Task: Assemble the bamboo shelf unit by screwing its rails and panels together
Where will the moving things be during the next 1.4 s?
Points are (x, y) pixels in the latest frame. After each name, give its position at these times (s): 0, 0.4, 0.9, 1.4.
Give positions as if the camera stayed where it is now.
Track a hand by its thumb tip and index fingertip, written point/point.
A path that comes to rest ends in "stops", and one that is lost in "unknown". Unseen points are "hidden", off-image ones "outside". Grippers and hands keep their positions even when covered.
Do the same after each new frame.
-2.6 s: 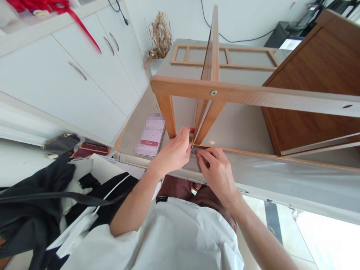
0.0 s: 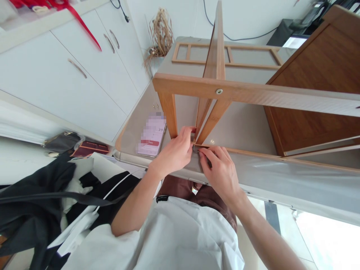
bamboo shelf assembly with three panels: (281, 113) (282, 114) (283, 114) (295, 124)
small metal hex key: (197, 151) (197, 151) (200, 155) (218, 174)
left hand: (190, 144)/(196, 135) (191, 144)/(196, 135) (191, 145)/(197, 134) (192, 148)/(193, 144)
right hand: (204, 155)/(199, 152) (205, 157)/(199, 152) (208, 162)/(203, 158) (226, 180)/(221, 176)

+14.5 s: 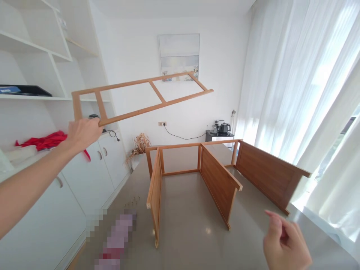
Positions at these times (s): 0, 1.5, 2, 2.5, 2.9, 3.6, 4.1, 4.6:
ladder-shaped bamboo side frame: (155, 92) (244, 231) (233, 231) (240, 234) (229, 221) (225, 219) (225, 216) (224, 216)
left hand: (103, 126)/(96, 128) (88, 205)/(103, 187) (101, 219)/(104, 234) (116, 216)/(121, 224) (120, 211)/(127, 216) (110, 217)/(125, 209) (115, 216)/(124, 211) (112, 219)/(125, 208)

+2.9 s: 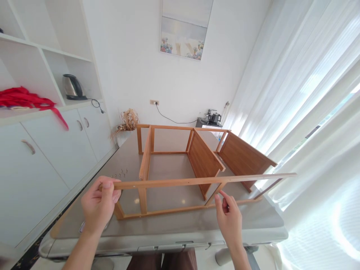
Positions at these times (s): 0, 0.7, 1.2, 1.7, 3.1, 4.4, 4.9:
ladder-shaped bamboo side frame: (209, 195) (205, 193) (204, 191) (203, 191) (208, 188) hidden (212, 194)
left hand: (109, 181)/(116, 186) (99, 185)/(114, 179) (103, 185)/(112, 181) (100, 187)/(114, 179) (185, 214)/(187, 208) (122, 170)/(123, 168) (125, 140)/(122, 144)
right hand: (217, 198)/(218, 194) (212, 195)/(215, 198) (210, 196)/(214, 196) (209, 196)/(212, 195) (211, 193)/(211, 194) unknown

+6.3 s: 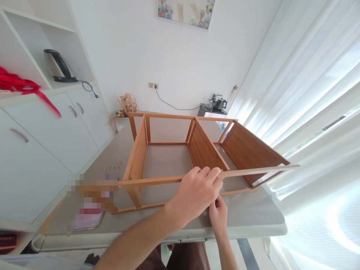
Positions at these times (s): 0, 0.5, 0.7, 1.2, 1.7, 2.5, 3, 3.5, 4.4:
ladder-shaped bamboo side frame: (211, 186) (211, 185) (211, 184) (212, 184) (212, 183) (219, 182) (220, 182) (217, 183) (221, 179)
left hand: (213, 182)/(212, 186) (211, 182)/(212, 185) (213, 181)/(213, 184) (216, 180)/(213, 183) (214, 178)/(207, 179) (222, 181)/(218, 183) (230, 177)/(232, 176) (228, 171)/(233, 167) (228, 176)/(230, 179)
right hand: (209, 195)/(207, 196) (202, 199)/(206, 198) (253, 192)/(258, 189) (256, 173)/(260, 180) (256, 175)/(259, 182) (241, 180)/(232, 176) (229, 176)/(228, 185) (230, 173)/(229, 183) (227, 185)/(227, 180)

